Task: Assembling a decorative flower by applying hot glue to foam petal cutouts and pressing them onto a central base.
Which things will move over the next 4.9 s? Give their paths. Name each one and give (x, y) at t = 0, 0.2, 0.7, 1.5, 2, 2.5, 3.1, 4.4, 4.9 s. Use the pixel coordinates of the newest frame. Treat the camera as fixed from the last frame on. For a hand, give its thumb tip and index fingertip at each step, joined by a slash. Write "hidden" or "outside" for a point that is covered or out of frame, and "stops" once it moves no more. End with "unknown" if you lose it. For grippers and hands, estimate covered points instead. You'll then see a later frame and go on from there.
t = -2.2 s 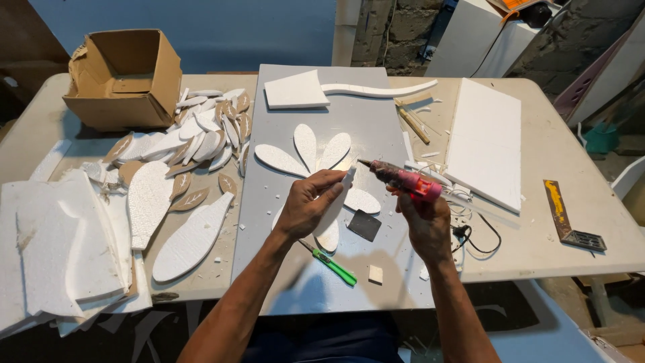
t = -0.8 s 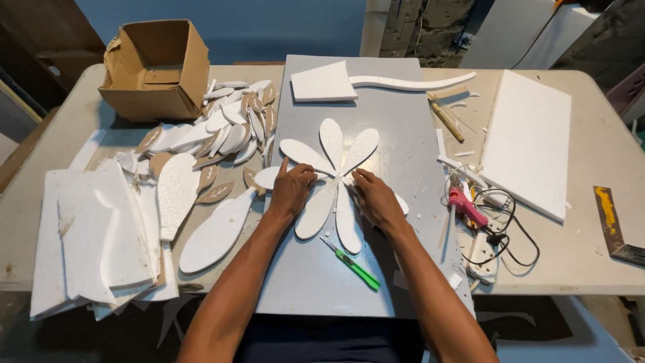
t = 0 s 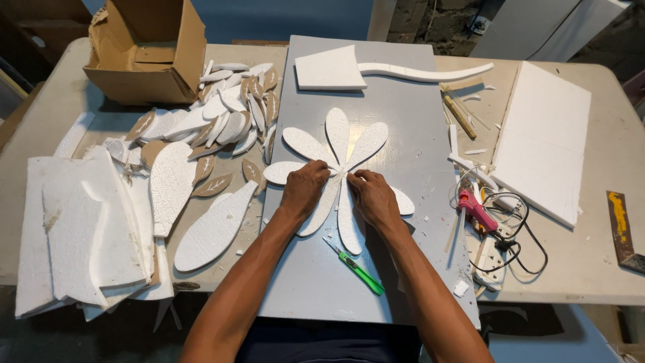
left hand: (320, 175)/(326, 178) (321, 177)/(327, 176) (296, 185)/(295, 180) (253, 213)/(256, 200) (325, 188)/(321, 177) (326, 192)/(321, 177) (325, 198)/(322, 184) (280, 210)/(281, 207) (335, 199)/(325, 181)
right hand: (359, 187)/(346, 177) (357, 188)/(346, 179) (404, 212)/(406, 210) (350, 229)/(345, 217) (330, 198)/(333, 183) (331, 200)/(335, 184) (349, 177)/(354, 153) (403, 290)/(410, 294) (347, 176)/(343, 171)

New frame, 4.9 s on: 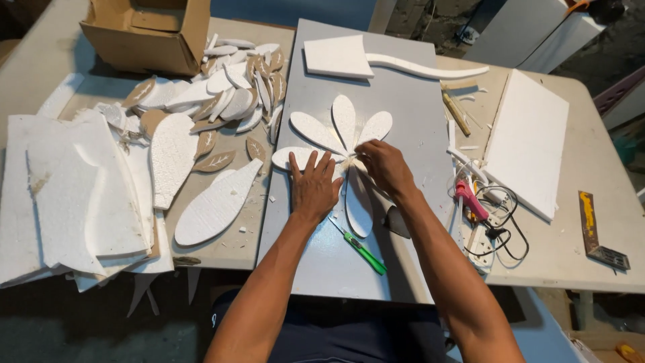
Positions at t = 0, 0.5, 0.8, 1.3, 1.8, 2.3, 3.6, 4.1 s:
green-handled knife: (361, 250) (361, 250) (361, 250) (361, 250) (361, 250) (361, 250) (360, 242) (415, 201)
left hand: (343, 179)/(334, 161) (342, 178)/(333, 161) (344, 178)/(334, 160) (334, 162)/(326, 150) (301, 249)/(292, 217) (300, 222)/(286, 202) (315, 221)/(317, 202) (386, 266)/(382, 234)
right hand: (357, 157)/(354, 152) (366, 149)/(362, 148) (369, 166)/(357, 149) (381, 165)/(375, 147) (418, 245)/(417, 224) (386, 250)/(388, 234) (367, 256)/(369, 246) (424, 218)/(424, 212)

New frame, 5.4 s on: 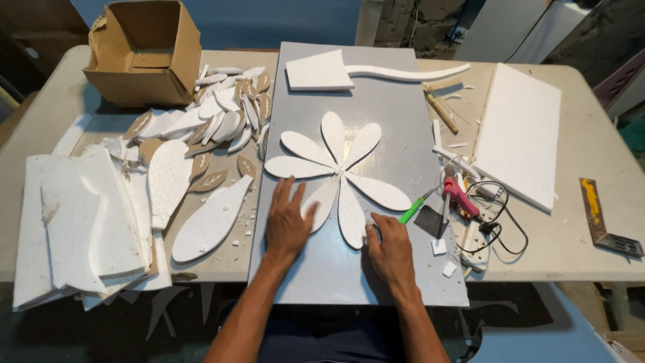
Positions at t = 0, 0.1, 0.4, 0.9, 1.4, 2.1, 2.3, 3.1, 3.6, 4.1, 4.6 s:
white foam petal: (296, 167) (310, 168) (312, 167) (312, 167) (310, 170) (310, 170) (310, 170) (310, 170) (293, 177) stops
left hand: (314, 203)/(304, 183) (300, 181)/(304, 162) (301, 180)/(308, 169) (297, 184)/(310, 177) (297, 185)/(310, 176) (304, 181)/(306, 166) (303, 180)/(307, 167) (305, 179)/(308, 165) (271, 169)/(266, 155) (269, 175)/(264, 170) (278, 178)/(272, 168)
right hand: (369, 227)/(370, 214) (369, 209)/(368, 194) (369, 190)/(362, 185) (365, 183)/(362, 183) (352, 157)/(351, 161) (341, 181)/(339, 181) (341, 181)/(338, 181) (377, 158)/(373, 153) (346, 200)/(345, 194) (349, 217)/(347, 214) (352, 222)/(349, 219)

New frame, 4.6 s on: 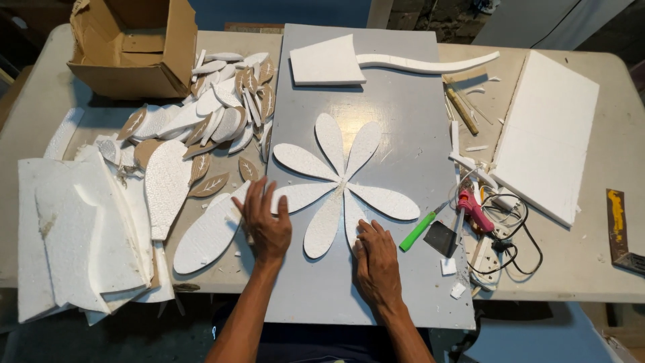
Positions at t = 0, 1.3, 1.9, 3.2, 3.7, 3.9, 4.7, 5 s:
white foam petal: (300, 196) (278, 203) (284, 199) (284, 197) (281, 199) (293, 199) stops
left hand: (282, 196)/(276, 184) (348, 206)/(340, 176) (329, 188)/(337, 175) (323, 195)/(328, 181) (325, 196)/(327, 179) (327, 190)/(324, 171) (269, 222)/(275, 230) (273, 219)/(274, 225)
right hand: (359, 246)/(356, 242) (353, 248)/(355, 246) (353, 246)/(356, 246) (351, 190)/(346, 186) (350, 189)/(344, 184) (359, 180)/(360, 171) (389, 244)/(380, 231) (386, 249)/(384, 236)

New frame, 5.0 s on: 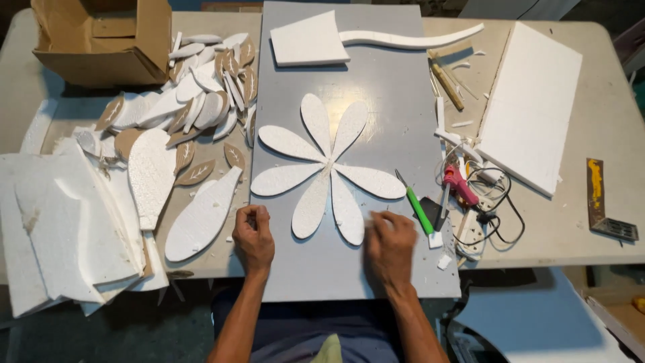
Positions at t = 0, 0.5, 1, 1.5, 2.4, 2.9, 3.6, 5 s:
dark sandpaper square: (432, 214) (432, 214) (432, 214) (432, 214) (432, 214) (432, 214) (435, 209) (339, 216)
white foam petal: hidden hidden hidden hidden (141, 116) (167, 105) (312, 162) (310, 252)
left hand: (260, 205)/(261, 212) (260, 205)/(261, 212) (261, 207)/(265, 213) (258, 208)/(261, 212) (184, 131)/(166, 110) (142, 118)/(145, 119) (325, 191)/(318, 178) (320, 225)/(331, 221)
right hand: (373, 228)/(370, 216) (334, 226)/(339, 227) (375, 154)/(357, 152) (402, 149)/(398, 148) (283, 243)/(287, 231) (343, 238)/(340, 229) (442, 206)/(443, 197) (338, 210)/(324, 189)

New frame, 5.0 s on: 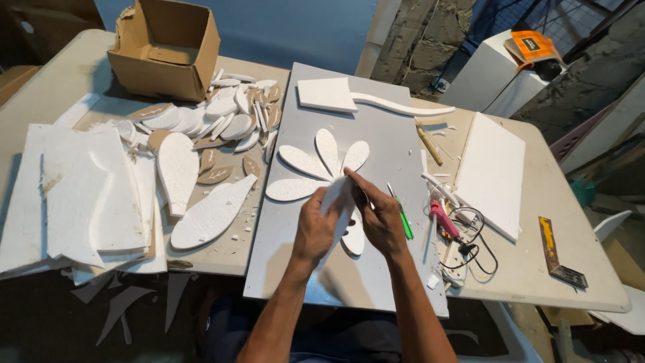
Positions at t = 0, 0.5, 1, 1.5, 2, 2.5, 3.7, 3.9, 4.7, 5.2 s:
green-handled knife: (402, 217) (402, 217) (402, 217) (402, 217) (402, 217) (402, 217) (402, 217) (402, 217) (369, 177) (409, 161)
dark sandpaper square: (358, 192) (342, 204) (402, 178) (370, 187) (348, 222) (378, 194) (420, 266) (436, 268) (436, 268) hidden
white foam petal: (337, 207) (345, 226) (356, 214) (348, 216) (320, 200) (349, 203) (320, 205) (332, 234) (316, 249) (313, 250)
left hand: (341, 196)/(348, 199) (352, 210)/(354, 214) (362, 201)/(361, 206) (354, 191)/(353, 194) (320, 181)/(322, 186) (353, 204)/(326, 186) (313, 189)/(304, 175) (335, 215)/(333, 199) (328, 221)/(328, 213) (327, 226)/(327, 214)
right hand: (355, 190)/(346, 172) (351, 206)/(323, 187) (401, 182)/(379, 165) (350, 186)/(348, 155) (337, 221)/(339, 198) (370, 208)/(368, 178) (419, 272)/(414, 264) (430, 243)/(430, 222) (359, 189)/(368, 180) (400, 168)/(422, 165)

